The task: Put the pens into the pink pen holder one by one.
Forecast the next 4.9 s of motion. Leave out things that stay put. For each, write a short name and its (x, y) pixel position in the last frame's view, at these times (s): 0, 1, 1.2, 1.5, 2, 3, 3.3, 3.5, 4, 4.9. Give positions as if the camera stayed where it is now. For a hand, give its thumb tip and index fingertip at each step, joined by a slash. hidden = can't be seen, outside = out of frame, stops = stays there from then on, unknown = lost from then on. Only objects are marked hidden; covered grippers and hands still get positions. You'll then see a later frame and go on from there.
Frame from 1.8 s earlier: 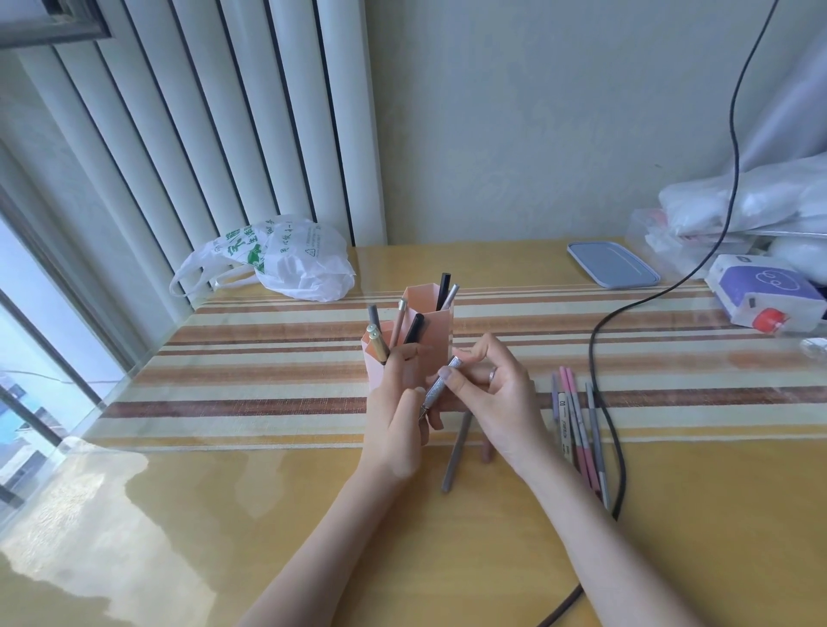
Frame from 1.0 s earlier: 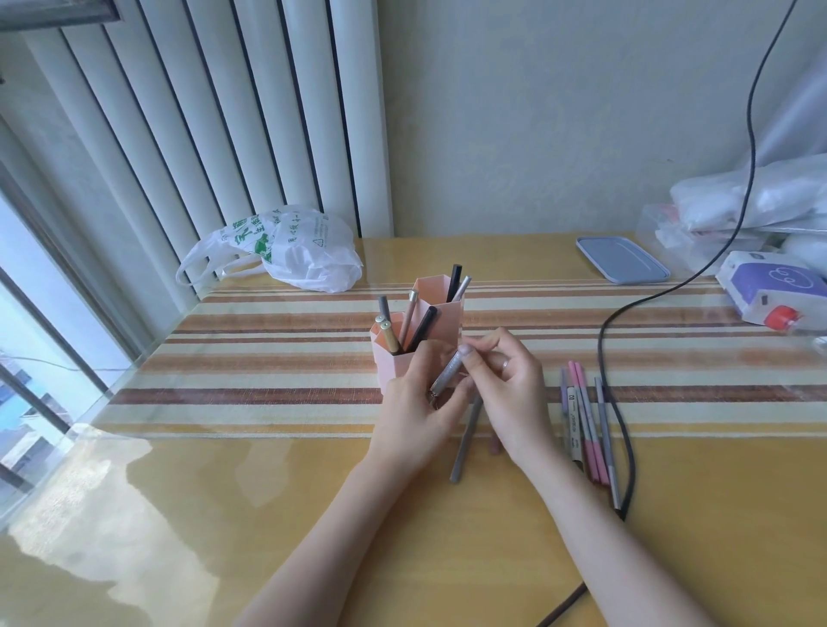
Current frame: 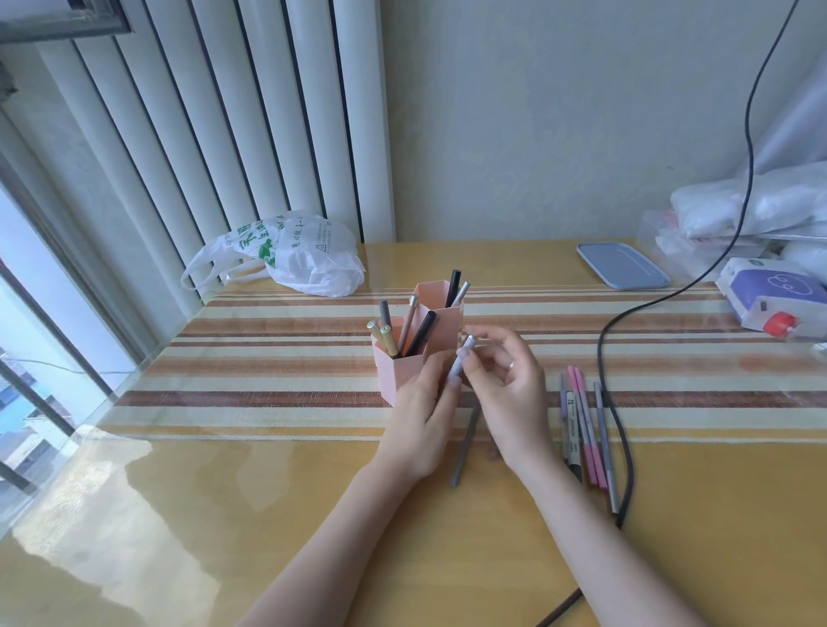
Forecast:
pink pen holder: (420, 341) (420, 341) (420, 341) (420, 341) (422, 341) (430, 332) (411, 326) (421, 327) (416, 326) (411, 325)
white and silver pen: (459, 363) (453, 388) (455, 385) (465, 349) (493, 339) (440, 333) stops
gray pen: (465, 445) (465, 445) (465, 445) (465, 445) (465, 445) (465, 445) (465, 445) (465, 445) (469, 430) (440, 375)
left hand: (461, 370)/(472, 360) (474, 331)/(478, 366) (470, 341)/(477, 364) (468, 342)/(477, 372) (435, 347)/(370, 310) (444, 364)/(410, 324) (427, 362)/(391, 327) (440, 358)/(397, 318) (436, 355)/(395, 321) (428, 357)/(391, 330)
right hand: (464, 353)/(467, 333) (446, 366)/(457, 362) (451, 364)/(462, 362) (450, 359)/(466, 353) (512, 334)/(533, 324) (494, 342)/(478, 322) (490, 370)/(495, 343) (456, 391)/(475, 367) (463, 377)/(459, 372) (459, 380)/(451, 376)

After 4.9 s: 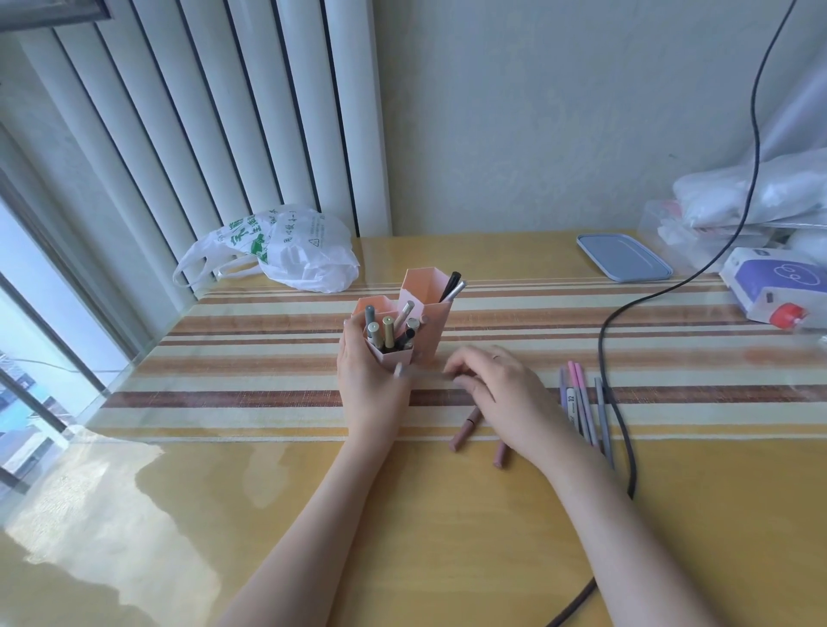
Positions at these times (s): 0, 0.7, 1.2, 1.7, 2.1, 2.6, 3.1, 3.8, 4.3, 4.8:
pink pen holder: (406, 321) (420, 321) (423, 322) (426, 322) (428, 322) (430, 324) (426, 322) (426, 321) (424, 322) (417, 321)
white and silver pen: (412, 327) hidden hidden hidden (448, 341) (461, 335) (461, 335) (472, 332) (457, 335) (438, 342)
gray pen: (433, 375) (500, 321) (462, 335) (449, 351) (458, 356) (458, 356) hidden hidden hidden hidden
left hand: (423, 354)/(385, 326) (427, 360)/(395, 314) (428, 360)/(396, 314) (420, 368)/(400, 314) (427, 368)/(406, 314) (424, 374)/(410, 315) (418, 373)/(403, 314) (426, 364)/(402, 313) (425, 364)/(400, 313) (429, 358)/(396, 315)
right hand: (455, 377)/(448, 374) (481, 334)/(555, 292) (471, 340)/(477, 323) (457, 349)/(461, 336) (459, 345)/(448, 329) (478, 323)/(482, 318) (483, 324)/(476, 311) (491, 317)/(492, 305) (477, 330)/(470, 317) (503, 340)/(474, 304)

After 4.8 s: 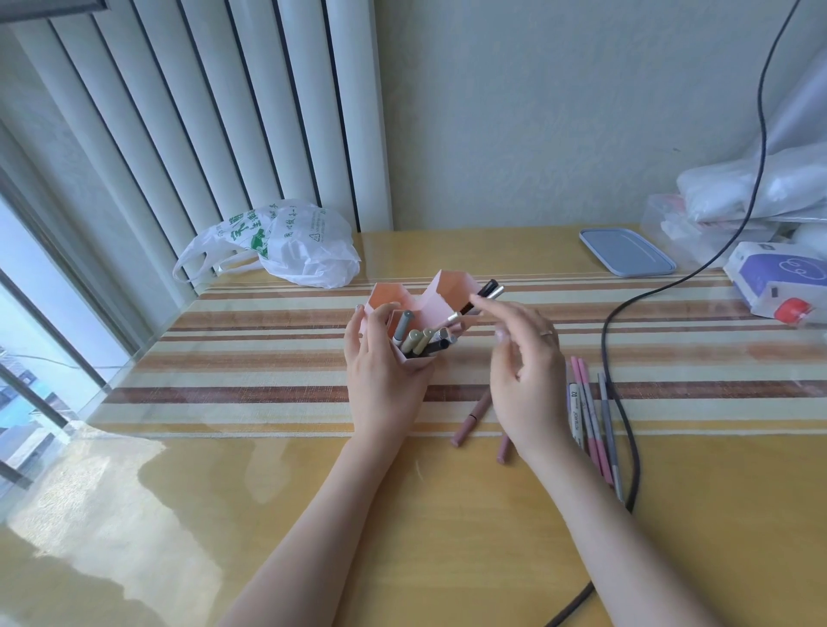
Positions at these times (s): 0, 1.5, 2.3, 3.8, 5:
pink pen holder: (419, 317) (420, 324) (436, 323) (427, 325) (437, 322)
dusty pink pen: (474, 416) (486, 318) (526, 311) (432, 316) hidden
dusty pink pen: (504, 447) (504, 447) (504, 447) (448, 429) (468, 327)
left hand: (431, 353)/(398, 310) (436, 351)/(392, 330) (446, 363)/(408, 318) (439, 351)/(396, 336) (457, 359)/(407, 325)
right hand: (506, 335)/(476, 299) (496, 337)/(494, 270) (526, 308)/(582, 283) (452, 410)/(440, 407) (483, 333)/(494, 311)

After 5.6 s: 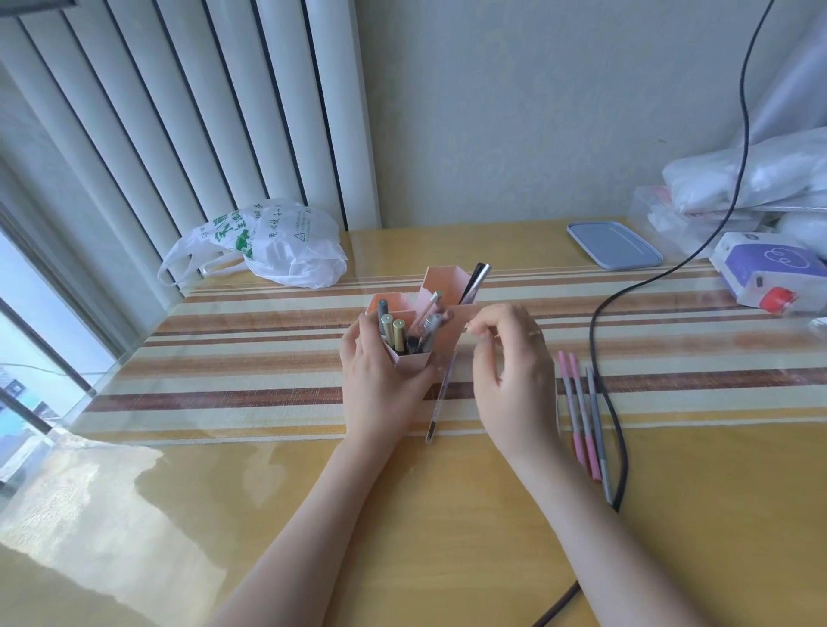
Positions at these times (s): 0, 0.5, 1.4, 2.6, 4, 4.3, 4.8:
pink pen holder: (419, 321) (413, 324) (416, 323) (424, 324) (417, 328) (422, 332) (440, 326)
thin purple pen: (441, 396) (432, 409) (516, 314) (437, 329) hidden hidden hidden
white marker with gray cap: (556, 416) (556, 416) (556, 416) (556, 416) (478, 333) (484, 334) (515, 320)
left hand: (443, 353)/(394, 329) (425, 348)/(383, 336) (421, 354)/(390, 328) (438, 358)/(405, 323) (422, 359)/(388, 337) (438, 362)/(396, 346) (466, 364)/(411, 333)
right hand: (489, 335)/(469, 330) (427, 411)/(435, 408) (536, 300)/(538, 294) (584, 316)/(577, 273) (476, 350)/(468, 348) (473, 321)/(450, 329) (495, 328)/(584, 270)

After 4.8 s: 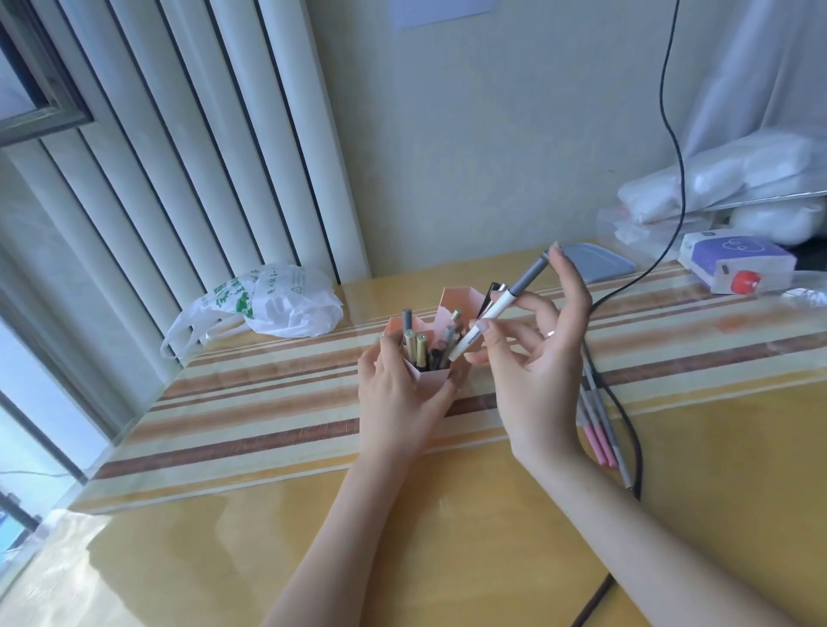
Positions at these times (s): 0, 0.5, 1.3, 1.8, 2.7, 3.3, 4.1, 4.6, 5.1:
pink pen holder: (435, 337) (434, 343) (424, 349) (425, 348) (438, 345) (439, 345) (435, 345) (435, 344) (435, 356)
white marker with gray cap: (499, 306) (485, 320) (421, 336) (421, 336) hidden hidden hidden hidden hidden
pink and silver brush pen: (592, 437) (592, 437) hidden hidden (487, 321) (436, 346) stops
pink and silver brush pen: (603, 434) (603, 434) (603, 434) (603, 434) (603, 434) (547, 425) (515, 420) (501, 313) (453, 327)
left hand: (464, 366)/(410, 351) (454, 367)/(404, 358) (432, 363)/(396, 361) (435, 363)/(396, 359) (455, 368)/(408, 366) (453, 369)/(410, 356) (444, 366)/(405, 356) (446, 365)/(404, 358) (463, 373)/(423, 327)
right hand: (485, 323)/(550, 252) (479, 324)/(530, 290) (555, 389)/(547, 345) (538, 392)/(519, 354) (492, 312)/(540, 264) (490, 336)/(489, 268) (495, 376)/(494, 344) (508, 307)/(556, 256) (456, 336)/(458, 295)

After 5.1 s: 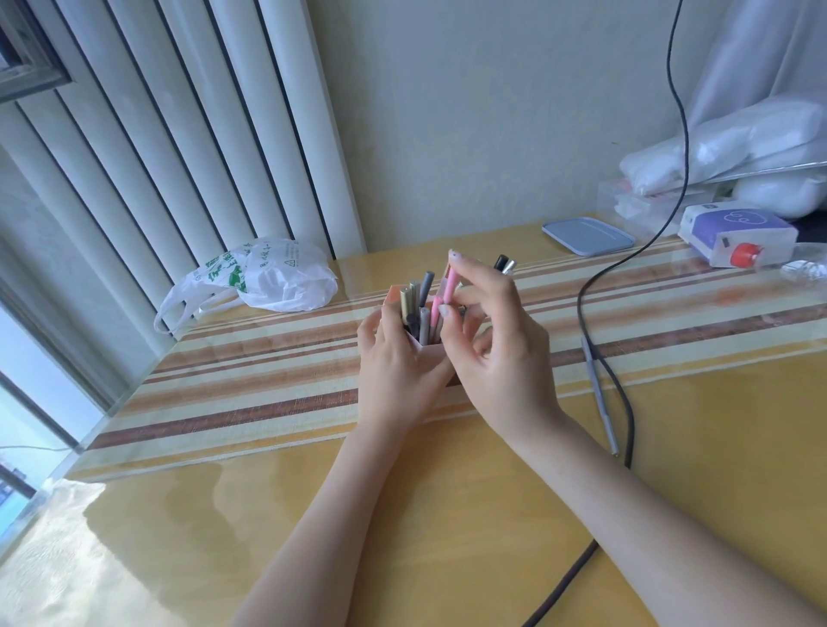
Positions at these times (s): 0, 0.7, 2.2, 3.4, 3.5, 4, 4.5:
pink and silver brush pen: (435, 315) (435, 315) (435, 315) (448, 299) (478, 281) (553, 242) (530, 260)
pink and silver brush pen: (447, 295) (429, 305) (429, 305) (457, 297) (489, 282) (562, 247) (533, 266)
thin blue-gray brush pen: (601, 398) hidden (542, 249) (490, 254) stops
left hand: (457, 342)/(417, 297) (439, 340)/(401, 319) (444, 340)/(404, 315) (457, 339)/(409, 311) (451, 339)/(406, 314) (442, 338)/(401, 329) (454, 340)/(405, 312)
right hand: (450, 303)/(452, 259) (559, 364)/(555, 305) (573, 233)/(608, 202) (459, 281)/(460, 283) (501, 262)/(506, 261) (586, 233)/(600, 232) (556, 245)/(583, 211)

